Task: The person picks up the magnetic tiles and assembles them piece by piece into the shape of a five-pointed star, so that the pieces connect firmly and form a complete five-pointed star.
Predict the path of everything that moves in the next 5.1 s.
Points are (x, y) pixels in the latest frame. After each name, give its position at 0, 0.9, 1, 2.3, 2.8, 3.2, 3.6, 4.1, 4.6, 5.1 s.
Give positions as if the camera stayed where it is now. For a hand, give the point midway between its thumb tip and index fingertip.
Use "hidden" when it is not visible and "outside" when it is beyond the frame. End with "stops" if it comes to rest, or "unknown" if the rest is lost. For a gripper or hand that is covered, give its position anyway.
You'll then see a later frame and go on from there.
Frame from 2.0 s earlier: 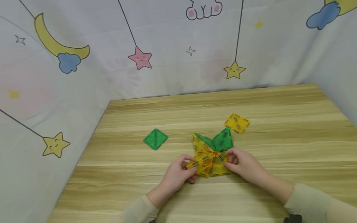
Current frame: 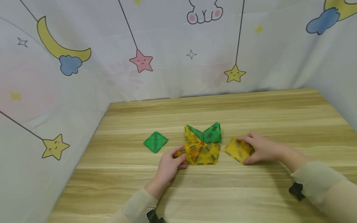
yellow diamond-shaped magnetic tile piece: (239, 150) (235, 171) (235, 172) (214, 183) (214, 181) (207, 166) (205, 160) stops
left hand: (183, 150) (189, 156) (199, 164) (206, 181) (205, 179) (197, 161) (195, 157) (197, 157) (198, 159) (181, 154)
right hand: (235, 151) (231, 169) (232, 172) (217, 180) (217, 180) (213, 164) (210, 158) (207, 159) (206, 162) (217, 158)

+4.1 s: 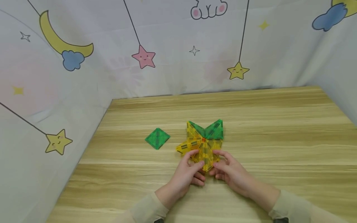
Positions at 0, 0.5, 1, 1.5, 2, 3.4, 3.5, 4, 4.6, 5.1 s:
green diamond-shaped magnetic tile piece: (157, 138) (157, 138) (157, 138) (158, 138) (158, 140) (192, 189) (198, 192) (202, 194) (203, 193) (204, 191)
left hand: (198, 154) (200, 156) (183, 150) (157, 135) (156, 137) (186, 185) (189, 188) (191, 188) (192, 189) (193, 184)
right hand: (209, 157) (208, 159) (219, 155) (224, 152) (224, 153) (217, 184) (214, 188) (208, 191) stops

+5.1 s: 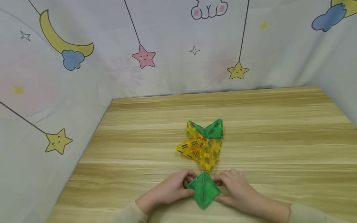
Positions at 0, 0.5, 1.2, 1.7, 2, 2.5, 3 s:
green diamond-shaped magnetic tile piece: (204, 190) (205, 186) (219, 154) (223, 144) (225, 142) (222, 145) (224, 146)
left hand: (193, 183) (196, 173) (204, 153) (205, 144) (197, 141) (185, 144) (190, 155)
right hand: (209, 188) (206, 168) (219, 146) (225, 140) (227, 138) (224, 143) (225, 143)

